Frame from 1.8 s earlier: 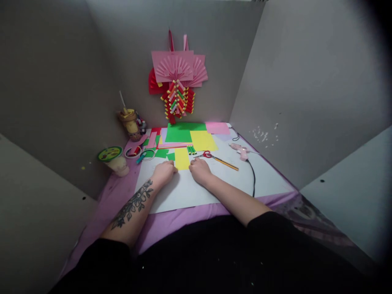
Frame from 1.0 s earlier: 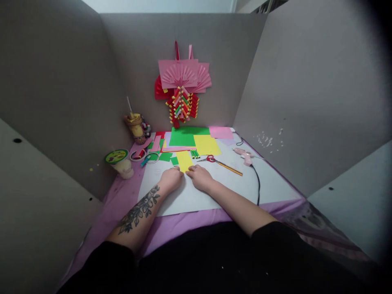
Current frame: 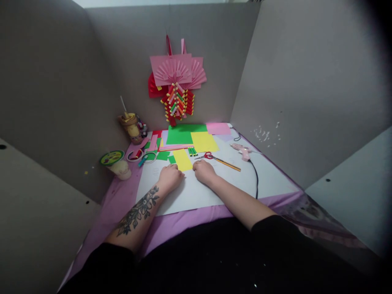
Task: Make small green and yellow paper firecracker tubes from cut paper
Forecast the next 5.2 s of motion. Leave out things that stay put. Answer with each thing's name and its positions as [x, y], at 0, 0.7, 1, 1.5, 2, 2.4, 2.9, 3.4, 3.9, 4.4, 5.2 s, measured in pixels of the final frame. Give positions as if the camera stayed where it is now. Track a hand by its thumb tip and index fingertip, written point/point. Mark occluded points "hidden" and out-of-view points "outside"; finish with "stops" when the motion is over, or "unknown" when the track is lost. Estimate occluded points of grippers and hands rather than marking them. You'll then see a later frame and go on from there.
orange-handled craft knife: [227, 164] [227, 164] [227, 164] [227, 164] [227, 164] [227, 164] [227, 164] [220, 160] [204, 165] [204, 166] [205, 168]
left hand: [183, 174]/[179, 177] [179, 175]/[180, 177] [178, 176]/[179, 177] [178, 175]/[179, 177] [177, 173]/[179, 173] [182, 174]/[184, 173] [178, 176]/[178, 178] [179, 175]/[181, 174] [183, 172]/[187, 171] stops
right hand: [197, 170]/[193, 170] [198, 172]/[193, 172] [197, 169]/[193, 167] [192, 172]/[187, 172] [199, 170]/[196, 169] [192, 174]/[185, 170] [196, 172]/[192, 172] [220, 161]/[220, 158] [205, 165]/[204, 164] [205, 166]/[202, 165] [206, 168]/[202, 168]

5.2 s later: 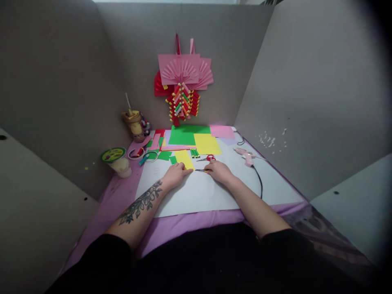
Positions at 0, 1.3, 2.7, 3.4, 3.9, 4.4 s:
left hand: [186, 173]/[191, 171] [183, 174]/[190, 173] [183, 174]/[189, 172] [177, 174]/[185, 175] [180, 175]/[185, 173] [181, 174]/[185, 173]

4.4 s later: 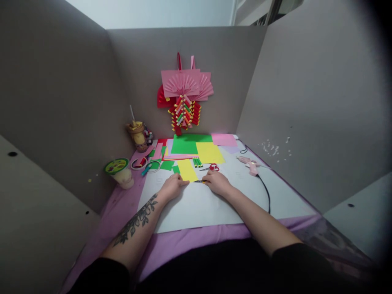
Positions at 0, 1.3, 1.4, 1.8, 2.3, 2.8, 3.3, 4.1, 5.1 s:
orange-handled craft knife: [205, 182] [201, 184] [200, 184] [200, 184] [200, 185] [200, 183] [204, 182] [198, 185] [219, 173]
right hand: [205, 181]/[201, 182] [201, 184]/[198, 184] [200, 184]/[198, 184] [201, 185]/[198, 184] [200, 184]/[198, 185] [201, 181]/[199, 181] [205, 182]/[202, 182] [198, 185]/[196, 185] [216, 173]/[214, 170]

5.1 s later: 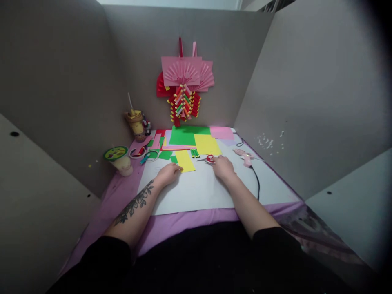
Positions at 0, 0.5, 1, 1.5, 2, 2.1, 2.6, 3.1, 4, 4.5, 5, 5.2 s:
orange-handled craft knife: [214, 163] [225, 170] stops
thin yellow paper strip: hidden hidden [179, 161] [170, 162] stops
left hand: [177, 170]/[182, 170] [180, 172]/[182, 172] [171, 161]/[171, 167] [171, 164]/[170, 164] [177, 169]/[173, 172] [177, 170]/[173, 173] [178, 171]/[175, 175] [179, 171]/[176, 176] [181, 174]/[179, 178] [179, 177]/[177, 178] [178, 181]/[178, 180] [178, 180]/[177, 180]
right hand: [212, 164]/[210, 161] [195, 171]/[195, 172] [193, 169]/[193, 168] [193, 171]/[192, 169] [193, 174]/[191, 171] [193, 174]/[191, 171] [193, 175]/[191, 173] [192, 175]/[190, 173] [196, 177]/[193, 174] [197, 171]/[196, 169] stops

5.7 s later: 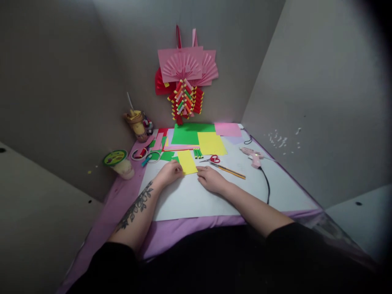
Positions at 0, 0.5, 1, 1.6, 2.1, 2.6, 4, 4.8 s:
right hand: [199, 178]/[197, 180] [198, 174]/[195, 174] [193, 169]/[192, 171] [197, 168]/[197, 171] [197, 168]/[197, 170] [197, 169]/[197, 171] [201, 171]/[195, 171] [197, 172]/[192, 170]

